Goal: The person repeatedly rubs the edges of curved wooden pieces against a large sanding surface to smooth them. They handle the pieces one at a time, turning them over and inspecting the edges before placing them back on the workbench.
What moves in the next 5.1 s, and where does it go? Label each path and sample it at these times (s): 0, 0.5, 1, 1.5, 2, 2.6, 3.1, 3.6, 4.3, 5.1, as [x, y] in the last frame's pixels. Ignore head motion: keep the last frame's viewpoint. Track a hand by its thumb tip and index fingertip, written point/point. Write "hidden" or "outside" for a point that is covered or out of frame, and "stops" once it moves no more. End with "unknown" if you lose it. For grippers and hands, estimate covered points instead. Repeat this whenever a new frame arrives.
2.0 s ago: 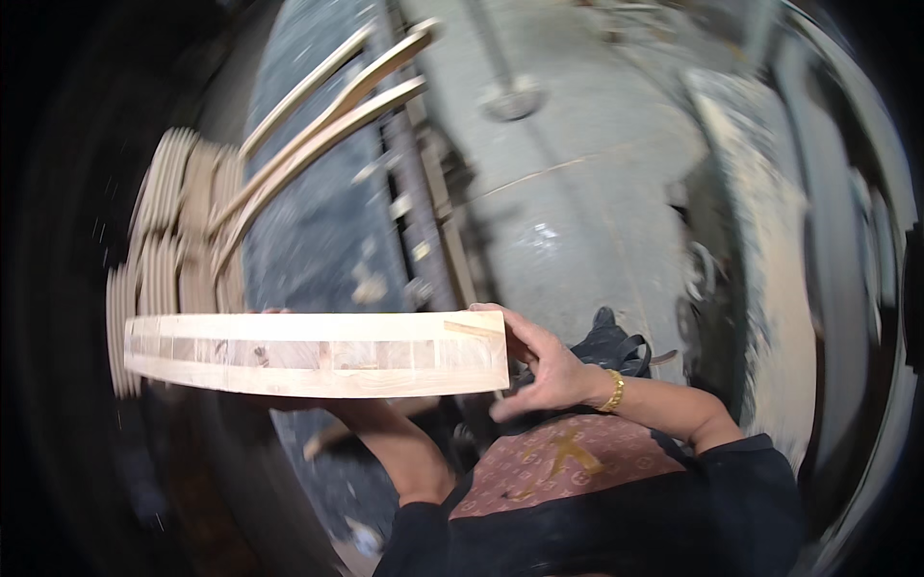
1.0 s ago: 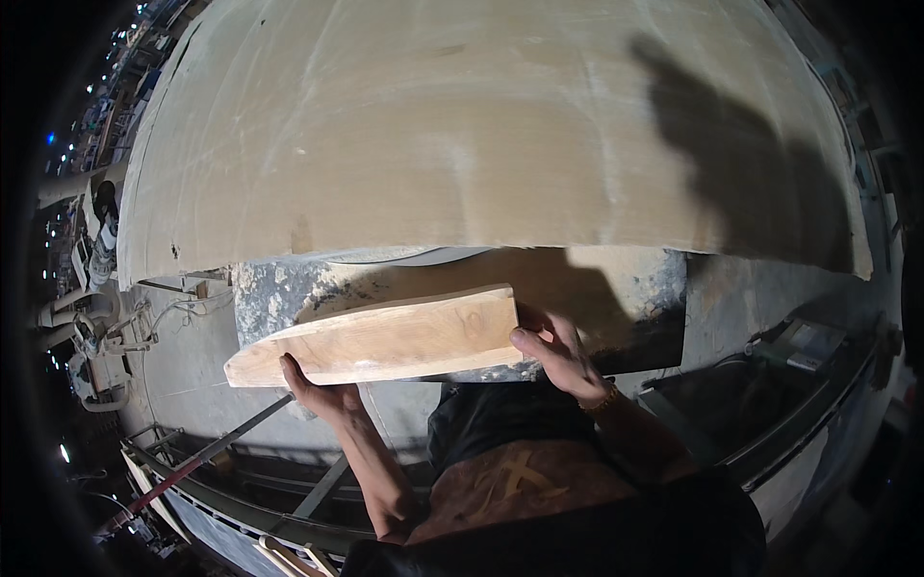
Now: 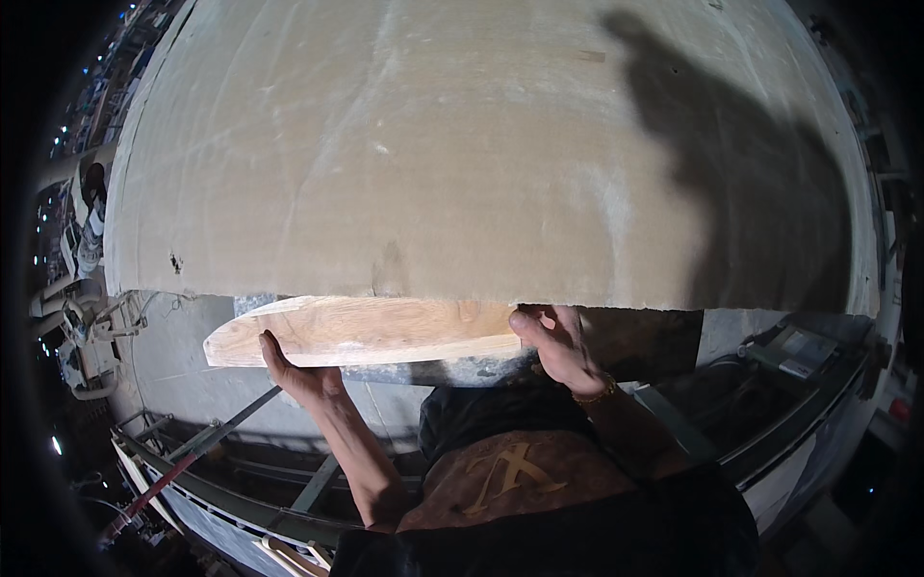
thick laminated curved wooden block: [364, 332] [360, 334] [356, 337] [354, 341] [349, 343] [351, 354] [346, 363] [302, 475] outside outside
left hand: [261, 338]/[268, 311] [256, 340]/[264, 314] [254, 341]/[260, 316] [252, 339]/[259, 316] [249, 339]/[256, 314] [256, 336]/[264, 310] [258, 334]/[266, 308] [259, 515]/[235, 480] outside outside
right hand: [512, 316]/[512, 317] [503, 322]/[505, 305] [499, 327]/[498, 316] [499, 332]/[489, 332] [492, 333]/[485, 320] [515, 356]/[512, 326] [506, 349]/[500, 329] [425, 462]/[387, 396] outside outside

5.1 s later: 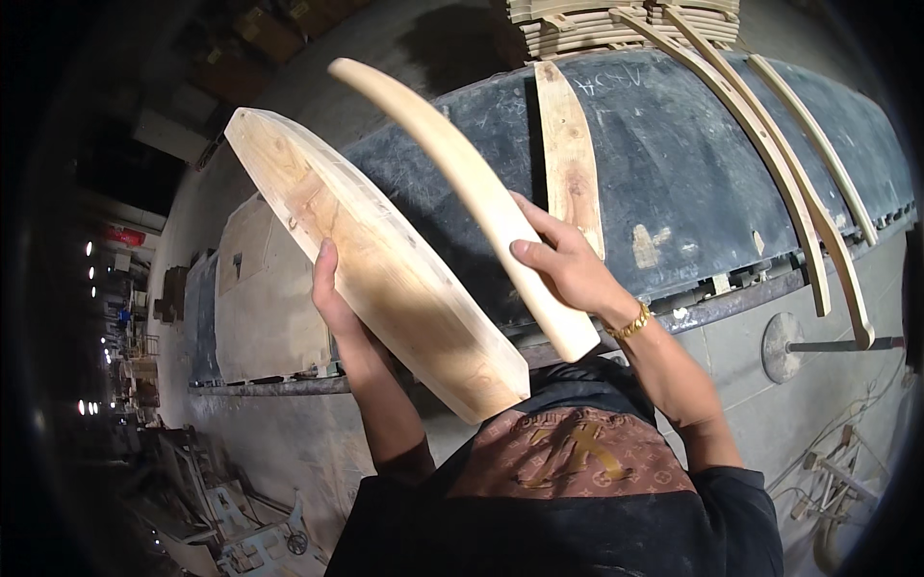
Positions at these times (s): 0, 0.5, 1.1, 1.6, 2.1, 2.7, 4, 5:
thick laminated curved wooden block: [368, 263] [389, 251] [397, 254] [399, 258] [386, 247] [387, 242] [396, 243] [395, 241]
slim rounded curved wooden slat: [474, 188] [460, 195] [464, 208] [463, 212] [440, 189] [429, 184] [453, 191] [445, 172]
left hand: [319, 244]/[347, 216] [336, 218]/[373, 180] [337, 218]/[375, 175] [338, 216]/[378, 174] [340, 218]/[363, 190] [355, 237]/[362, 216] [352, 208]/[381, 178] [317, 224]/[342, 179]
right hand: [510, 249]/[502, 206] [510, 266]/[494, 199] [493, 246]/[478, 186] [491, 252]/[477, 192] [500, 262]/[485, 199] [507, 279]/[496, 215] [506, 264]/[491, 204] [481, 202]/[436, 151]

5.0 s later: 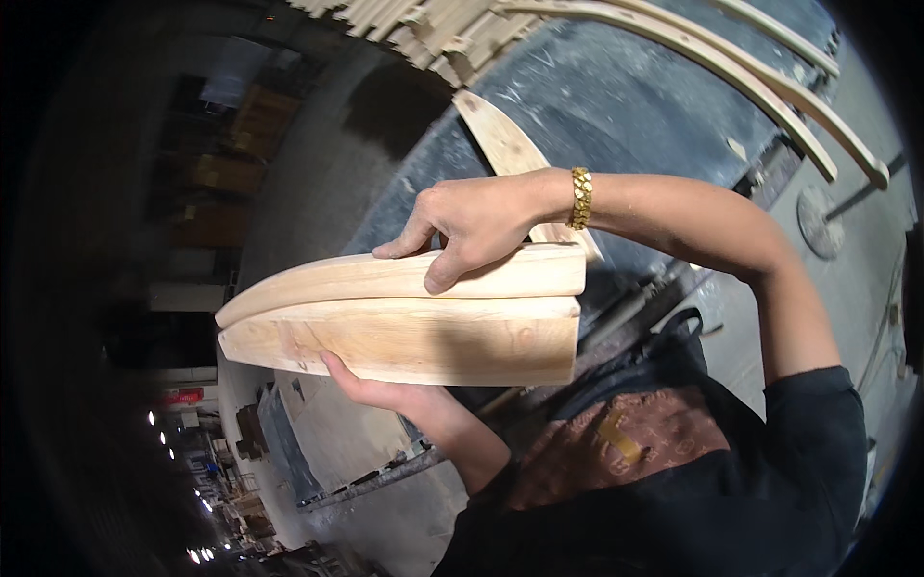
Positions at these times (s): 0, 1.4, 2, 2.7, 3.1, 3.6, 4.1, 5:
thick laminated curved wooden block: [397, 340] [273, 431] [284, 426] [285, 423] [283, 425] [281, 429] [280, 439] [333, 380]
slim rounded curved wooden slat: [397, 277] [200, 399] [212, 397] [214, 395] [214, 385] [218, 384] [219, 387] [212, 335]
left hand: [327, 358]/[334, 308] [290, 445]/[259, 385] [305, 435]/[270, 382] [308, 423]/[272, 376] [307, 425]/[272, 381] [315, 430]/[275, 379] [311, 441]/[274, 384] [311, 405]/[292, 335]
right hand: [439, 285]/[387, 257] [285, 259]/[204, 260] [262, 280]/[220, 241] [270, 273]/[231, 248] [276, 260]/[241, 232] [291, 260]/[250, 239] [297, 254]/[256, 235] [281, 351]/[281, 279]

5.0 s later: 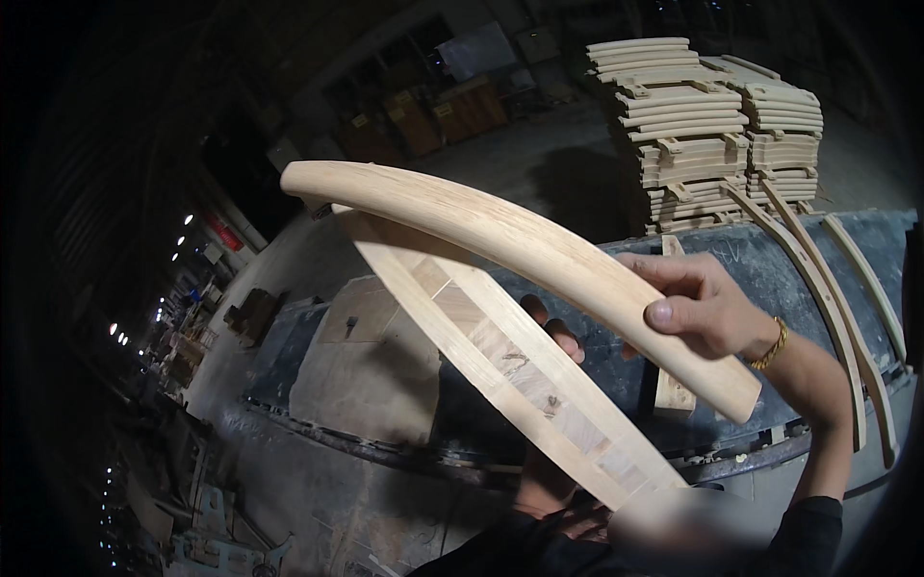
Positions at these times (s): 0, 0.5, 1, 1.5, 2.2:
thick laminated curved wooden block: [498, 353] [528, 333] [569, 346] [568, 363] [558, 390]
slim rounded curved wooden slat: [534, 248] [621, 260] [623, 304] [620, 322] [617, 350]
left hand: [465, 356]/[491, 297] [493, 343]/[534, 291] [537, 337]/[560, 309] [550, 378]/[553, 342] [531, 372]/[532, 339]
right hand: [655, 314]/[604, 269] [676, 378]/[679, 308] [659, 374]/[661, 325] [660, 384]/[651, 336] [643, 387]/[625, 343]

